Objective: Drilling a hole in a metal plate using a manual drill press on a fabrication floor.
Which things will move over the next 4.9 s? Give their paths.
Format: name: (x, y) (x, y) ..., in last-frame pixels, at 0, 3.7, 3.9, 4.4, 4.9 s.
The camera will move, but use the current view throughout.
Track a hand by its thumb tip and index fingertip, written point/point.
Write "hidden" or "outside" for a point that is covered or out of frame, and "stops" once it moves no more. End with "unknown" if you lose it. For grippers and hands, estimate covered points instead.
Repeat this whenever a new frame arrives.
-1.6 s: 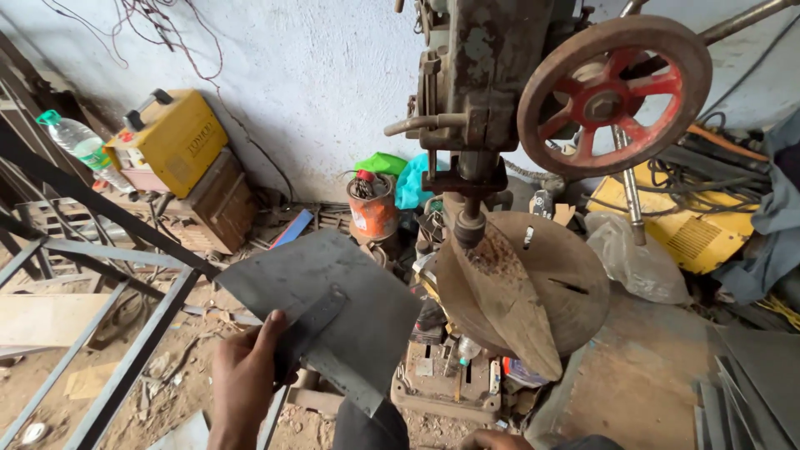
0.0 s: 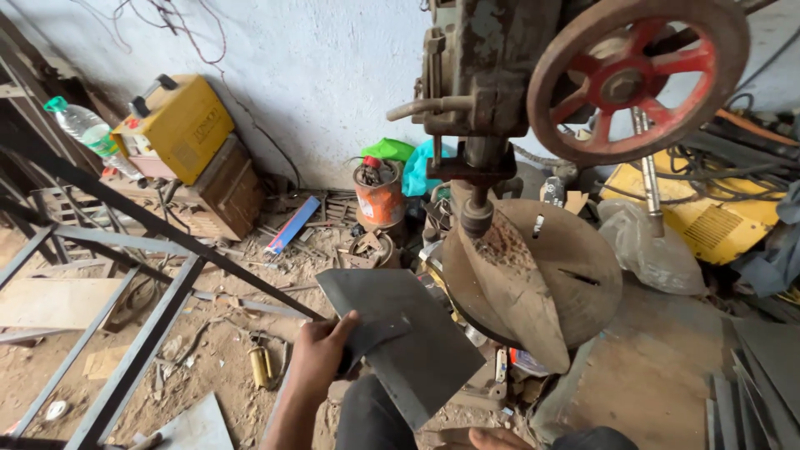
left hand: (355, 312)/(360, 340) (339, 420)/(335, 392) (453, 335)/(435, 294) (617, 278)/(573, 244) (600, 287)/(584, 275)
right hand: (480, 431)/(458, 442) (605, 415)/(595, 395) (582, 351)/(590, 310) (545, 275)/(568, 225) (532, 332)/(548, 279)

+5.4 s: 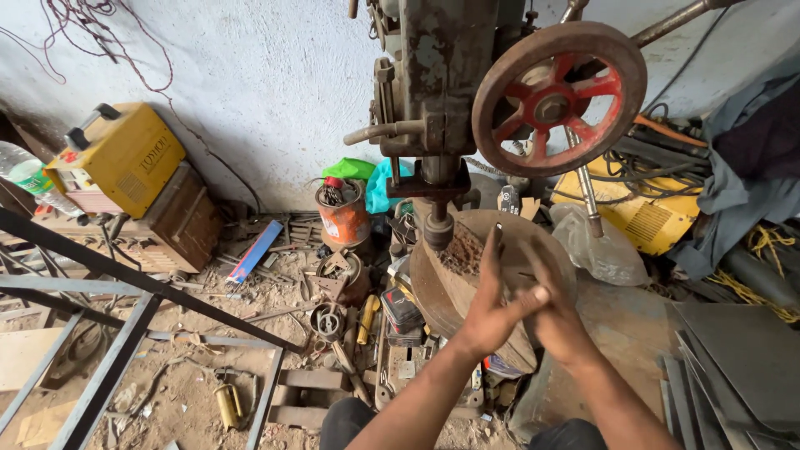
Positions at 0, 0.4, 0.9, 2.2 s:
left hand: (540, 288)/(491, 230) (569, 324)/(540, 249) (582, 357)/(576, 277) (395, 342)/(398, 367)
right hand: (517, 290)/(527, 242) (510, 307)/(512, 253) (524, 309)/(507, 263) unknown

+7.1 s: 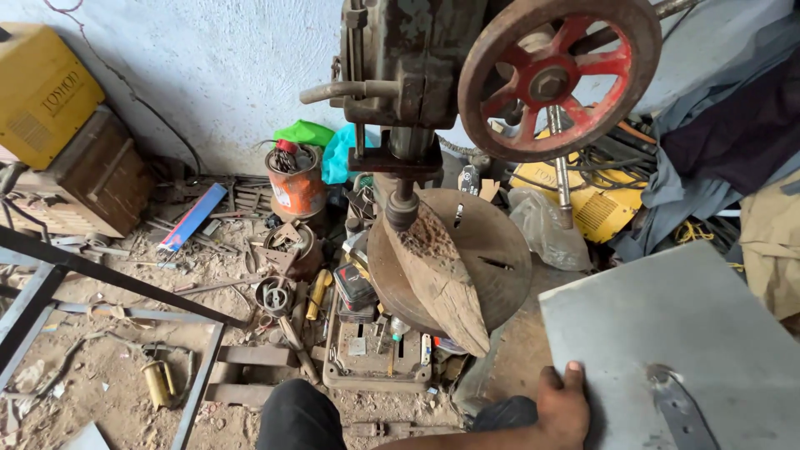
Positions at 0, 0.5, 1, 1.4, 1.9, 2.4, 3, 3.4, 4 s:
grey metal plate with perforated strap: (669, 356) (634, 346) (513, 305) (442, 280) (439, 258) (439, 253) (442, 243) (439, 244) (435, 240)
tapered wooden block: (438, 273) (438, 273) (438, 273) (438, 273) (438, 273) (462, 316) (456, 312) stops
left hand: (573, 361)/(569, 373) (561, 292)/(545, 281) (353, 319)/(382, 326) (351, 300)/(348, 302) (358, 264)/(355, 281) (342, 247)/(348, 273) (355, 233)/(356, 260) (355, 238)/(357, 263) (351, 239)/(353, 257)

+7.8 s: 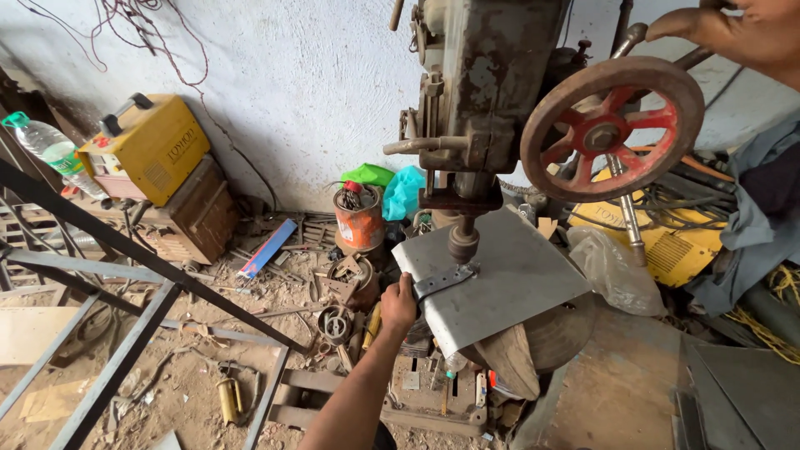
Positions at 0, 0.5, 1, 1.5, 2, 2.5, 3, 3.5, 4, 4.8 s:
drill press feed lever: hidden hidden (613, 217) (620, 209) (617, 209) (614, 210) (609, 205) stops

